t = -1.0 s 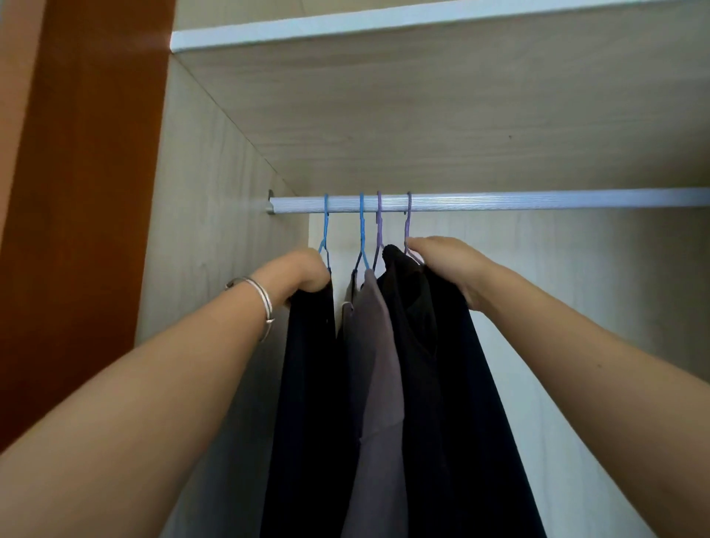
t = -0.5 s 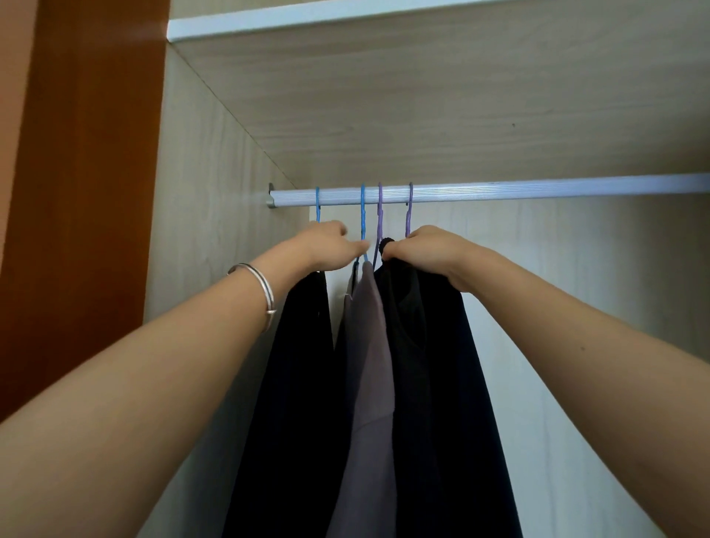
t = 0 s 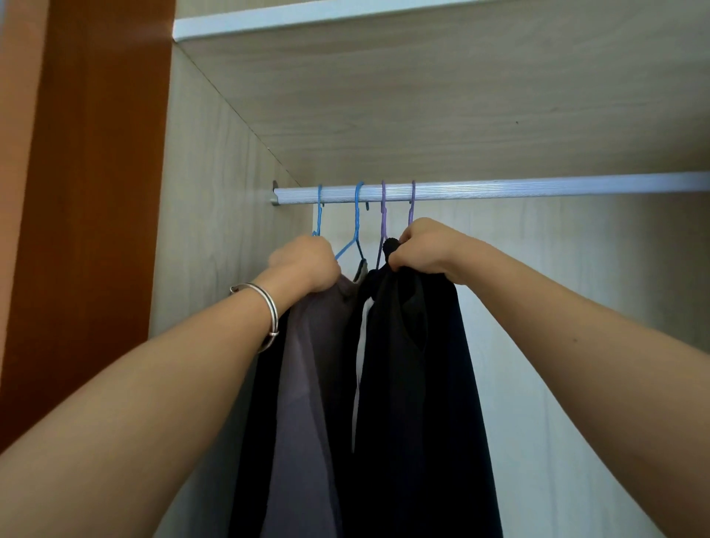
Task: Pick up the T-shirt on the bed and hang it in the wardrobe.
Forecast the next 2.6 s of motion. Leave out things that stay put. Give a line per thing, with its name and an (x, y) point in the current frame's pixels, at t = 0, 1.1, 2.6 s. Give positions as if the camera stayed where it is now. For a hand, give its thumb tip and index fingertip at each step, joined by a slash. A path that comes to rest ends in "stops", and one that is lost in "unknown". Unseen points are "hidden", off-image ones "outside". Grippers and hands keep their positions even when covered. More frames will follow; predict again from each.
mauve-gray T-shirt on blue hanger: (311, 416) (301, 422) (293, 451)
black garment on purple hanger: (392, 399) (354, 399) (356, 454)
navy sweatshirt on purple hanger: (457, 410) (413, 403) (415, 438)
left hand: (329, 259)/(320, 270) (355, 230)/(331, 253) outside
right hand: (391, 260)/(396, 261) (379, 247)/(394, 240) outside

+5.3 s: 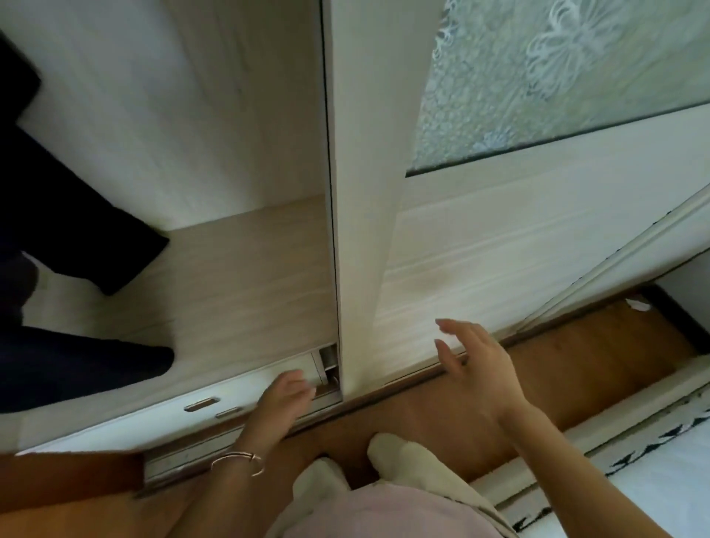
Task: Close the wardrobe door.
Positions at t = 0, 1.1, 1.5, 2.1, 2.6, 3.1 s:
white sliding wardrobe door with patterned glass: (532, 144) (372, 115) (236, 129) (14, 190) outside outside

